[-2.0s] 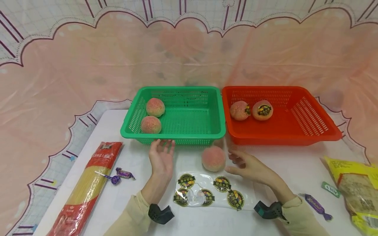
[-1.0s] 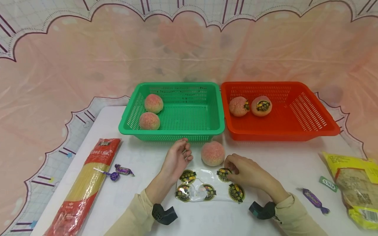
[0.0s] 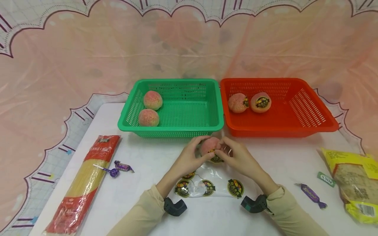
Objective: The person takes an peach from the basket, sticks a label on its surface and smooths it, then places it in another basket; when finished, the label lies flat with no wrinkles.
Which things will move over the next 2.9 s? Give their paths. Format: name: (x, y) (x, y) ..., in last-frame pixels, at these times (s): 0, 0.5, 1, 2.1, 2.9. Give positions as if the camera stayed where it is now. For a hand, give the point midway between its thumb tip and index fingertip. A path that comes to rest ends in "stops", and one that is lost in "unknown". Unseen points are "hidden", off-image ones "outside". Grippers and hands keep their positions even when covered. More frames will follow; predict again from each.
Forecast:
round black and yellow label: (216, 157) (217, 154) (215, 154) (209, 161) (214, 160)
left hand: (208, 145) (207, 144) (208, 146) (210, 154) (213, 155)
right hand: (212, 152) (215, 152) (216, 150) (209, 152) (220, 141)

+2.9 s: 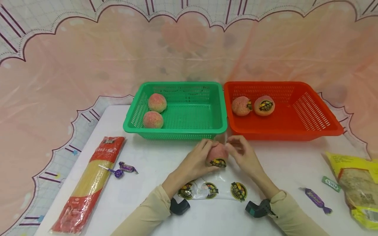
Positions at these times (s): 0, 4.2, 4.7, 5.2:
pink peach: (217, 155) (249, 120) stops
round black and yellow label: (218, 163) (255, 123) stops
left hand: (216, 157) (246, 100) (212, 143) (171, 135)

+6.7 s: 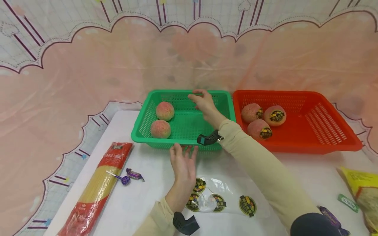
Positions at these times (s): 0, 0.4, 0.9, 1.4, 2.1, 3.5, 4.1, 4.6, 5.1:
pink peach: (165, 111) (165, 111) (165, 111) (166, 111) (169, 106) (229, 126) (241, 156) (232, 165) (231, 162)
left hand: (174, 143) (174, 143) (175, 144) (177, 144) (177, 144) (177, 144) (177, 144) (180, 145) (212, 157)
right hand: (187, 93) (172, 99) (164, 106) (163, 107) (165, 101) (228, 121) (241, 152) (231, 162) (238, 171)

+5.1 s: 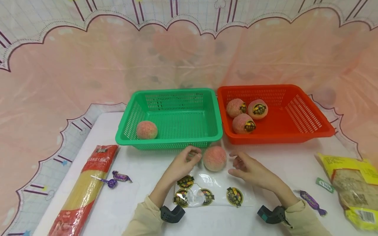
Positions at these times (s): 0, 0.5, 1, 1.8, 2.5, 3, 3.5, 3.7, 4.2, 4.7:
round black and yellow label: (234, 196) (234, 195) (226, 176) (218, 162) (220, 159) (218, 159) (213, 164) (212, 163) stops
left hand: (198, 154) (197, 166) (204, 170) (208, 164) (200, 164) (206, 150) (210, 155) stops
right hand: (224, 166) (228, 194) (224, 177) (221, 163) (223, 160) (220, 153) (218, 157) stops

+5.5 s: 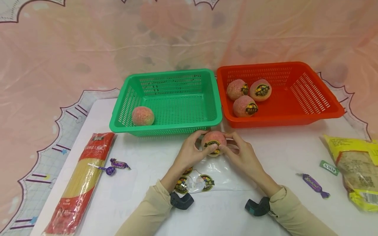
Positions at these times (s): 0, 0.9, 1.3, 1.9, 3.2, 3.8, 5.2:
pink peach: (214, 143) (214, 143) (214, 143) (214, 144) (271, 97) (275, 102) hidden
round black and yellow label: (213, 147) (214, 147) (215, 148) (216, 148) (275, 101) (279, 103) hidden
left hand: (210, 138) (208, 138) (208, 138) (211, 139) (265, 88) (274, 94) unknown
right hand: (217, 143) (216, 145) (218, 144) (289, 118) (303, 114) stops

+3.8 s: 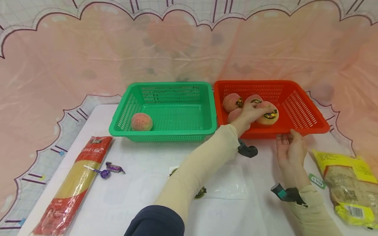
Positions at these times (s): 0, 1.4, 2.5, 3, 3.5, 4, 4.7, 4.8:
pink peach: (266, 113) hidden (258, 122) stops
round black and yellow label: (270, 115) hidden (263, 125) stops
right hand: (291, 126) (291, 126) (289, 127) (280, 134) (241, 117) (196, 95) (156, 104) (152, 105)

